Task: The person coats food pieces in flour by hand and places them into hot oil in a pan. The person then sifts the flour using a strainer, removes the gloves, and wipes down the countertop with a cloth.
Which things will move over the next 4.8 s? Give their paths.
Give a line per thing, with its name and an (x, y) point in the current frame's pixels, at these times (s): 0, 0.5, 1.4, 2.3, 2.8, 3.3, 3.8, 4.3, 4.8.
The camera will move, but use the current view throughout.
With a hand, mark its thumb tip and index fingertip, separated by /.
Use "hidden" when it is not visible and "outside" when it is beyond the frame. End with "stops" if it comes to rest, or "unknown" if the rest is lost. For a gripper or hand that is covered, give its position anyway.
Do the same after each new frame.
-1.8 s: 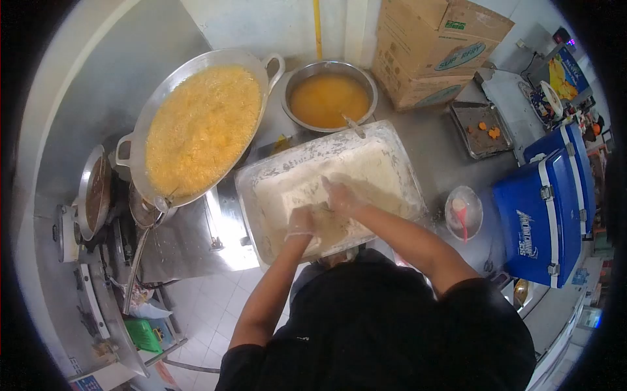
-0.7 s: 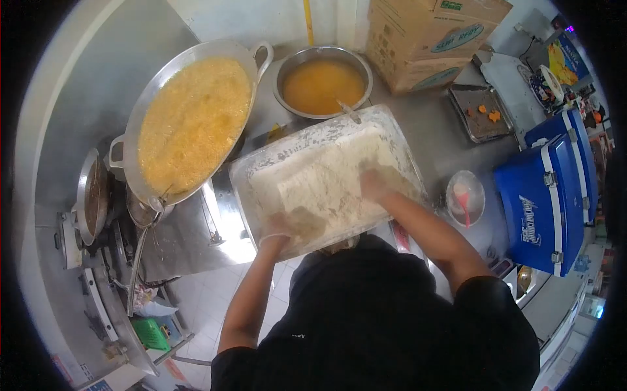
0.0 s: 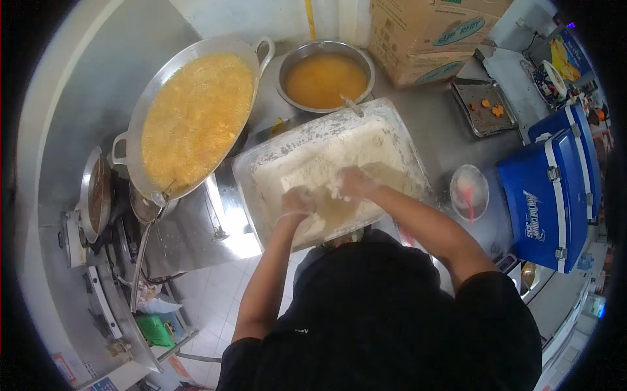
handful of floured food pieces: (336, 185) (352, 175) (182, 103) hidden hidden hidden hidden hidden hidden
handful of floured food pieces: hidden hidden hidden hidden hidden (344, 168) (186, 119) hidden hidden
floured food piece: hidden hidden hidden hidden hidden hidden hidden (379, 143) (205, 105)
left hand: (316, 199)/(308, 200) (314, 196)/(311, 190) (314, 214)/(314, 212) (299, 187)/(292, 188) (315, 187)/(309, 189) (314, 192)/(307, 190) (315, 208)/(312, 199) (306, 192)/(302, 186) (307, 190)/(298, 187)
right hand: (339, 195)/(343, 192) (352, 188)/(351, 181) (174, 85)/(176, 83) (328, 194)/(328, 191) (339, 198)/(340, 192) (341, 175)/(340, 171) (290, 112)/(286, 103) (378, 147)/(378, 144) (296, 125)/(288, 115)

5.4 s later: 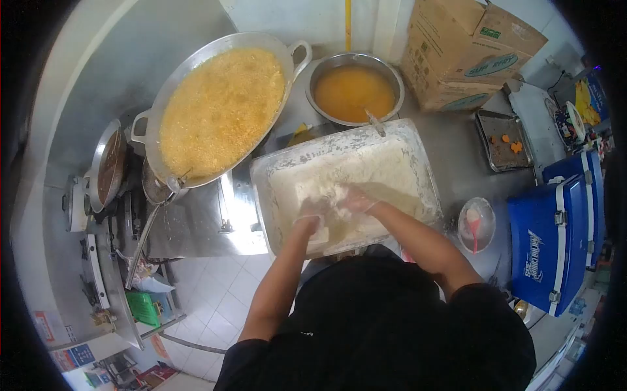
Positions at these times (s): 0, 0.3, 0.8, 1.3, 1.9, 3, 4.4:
floured food piece: hidden hidden hidden (351, 180) (211, 107) hidden hidden
left hand: (330, 208)/(328, 199) (316, 199)/(310, 192) (308, 198)/(307, 196) (326, 195)/(319, 190) (312, 196)/(306, 187) (319, 197)/(315, 196) (295, 219)/(302, 219)
right hand: (334, 204)/(333, 185) (361, 197)/(359, 181) (342, 182)/(342, 173) (347, 185)/(349, 182) (346, 174)/(349, 149) (356, 193)/(353, 175) (314, 153)/(312, 149)

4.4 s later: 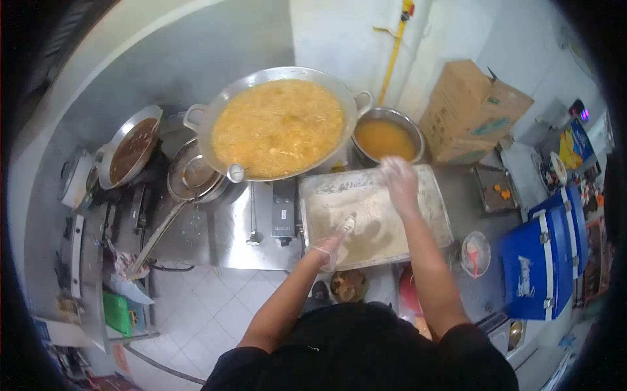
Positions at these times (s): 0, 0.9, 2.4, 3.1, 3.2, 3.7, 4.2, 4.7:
left hand: (346, 228)/(343, 234) (185, 332)/(197, 325) outside outside outside outside outside (108, 384)/(114, 385)
right hand: (387, 167)/(384, 165) (264, 255)/(256, 249) (58, 336)/(57, 334) unknown

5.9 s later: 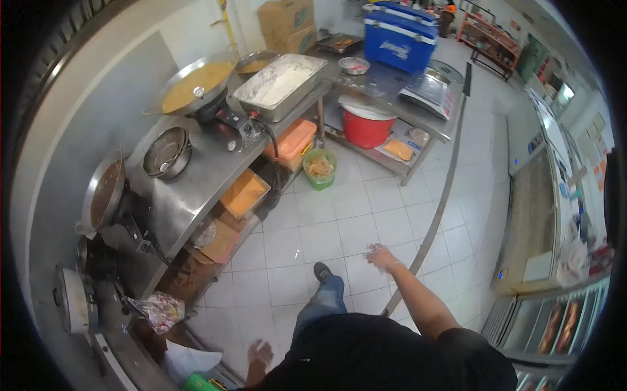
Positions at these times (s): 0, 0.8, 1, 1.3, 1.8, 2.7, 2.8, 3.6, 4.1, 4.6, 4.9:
round mesh strainer: hidden hidden hidden hidden (270, 227) (257, 75) (258, 78) (253, 96) (258, 82) (275, 83) (264, 80)
left hand: (255, 341)/(261, 341) (258, 227)/(259, 240) (237, 234)/(233, 245) (225, 231)/(222, 238) (283, 253)/(284, 256) (272, 87)/(273, 89) (272, 89)/(273, 91) (276, 98)/(272, 99) (275, 89)/(272, 88) (277, 93)/(277, 96) (274, 89)/(275, 90)
right hand: (366, 259)/(367, 251) (369, 176)/(370, 177) (368, 181)/(369, 182) (366, 188)/(369, 187) (370, 172)/(370, 172) (306, 74)/(309, 74) (308, 75)/(311, 73) (277, 106)/(271, 108) (276, 98)/(271, 103) (315, 81)/(314, 84) (293, 94)/(294, 100)

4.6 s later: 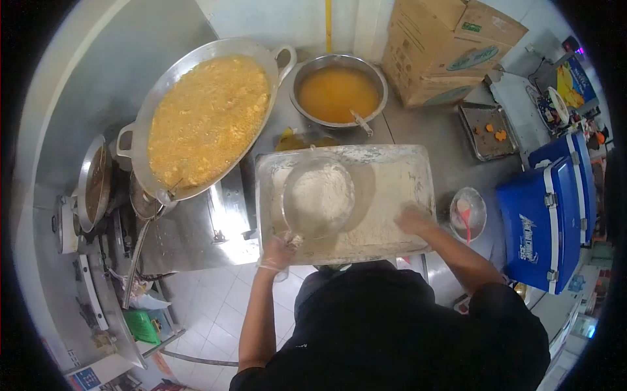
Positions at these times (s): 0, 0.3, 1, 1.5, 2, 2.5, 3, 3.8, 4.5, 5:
round mesh strainer: (318, 198) (298, 191) (296, 191) (304, 200) (291, 194) (291, 194) (288, 194) (302, 198) (291, 197) (293, 198)
floured food piece: hidden hidden (349, 225) (188, 138) hidden hidden hidden hidden hidden hidden
left hand: (299, 240)/(299, 236) (293, 240)/(295, 239) (292, 244)/(294, 242) (291, 246)/(293, 240) (286, 244)/(287, 245) (285, 249)/(288, 244) stops
right hand: (388, 219)/(388, 214) (333, 233)/(337, 224) (348, 228)/(349, 227) (291, 157)/(302, 122) (330, 195)/(340, 188) (296, 246)/(297, 247) (303, 213)/(293, 222) (365, 240)/(371, 236) (314, 208)/(323, 205) (288, 247)/(288, 255)

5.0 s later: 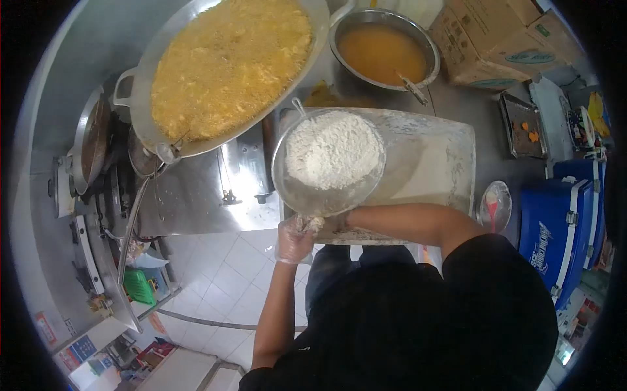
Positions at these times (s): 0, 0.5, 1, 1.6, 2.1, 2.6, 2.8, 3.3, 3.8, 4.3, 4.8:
round mesh strainer: (328, 162) (329, 164) (366, 183) (332, 160) (330, 161) (330, 160) (330, 161) (330, 180) (383, 192) (388, 158) hidden
left hand: (313, 228)/(314, 220) (315, 236)/(314, 229) (340, 228)/(332, 221) (309, 223)/(309, 220) (317, 220)/(316, 218) (317, 220)/(318, 215) (315, 224)/(317, 216) (313, 244)/(313, 236) (354, 230)/(351, 232) (379, 202)/(381, 201) (358, 253)/(359, 234)
right hand: (312, 218)/(309, 226) (353, 176)/(340, 181) (399, 168)/(396, 160) (348, 210)/(349, 195) (378, 160)/(387, 152) (317, 219)/(318, 223) (306, 213)/(304, 224) (384, 160)/(366, 164) (409, 179)/(413, 173) (392, 195)/(380, 190) (405, 188)/(400, 184)

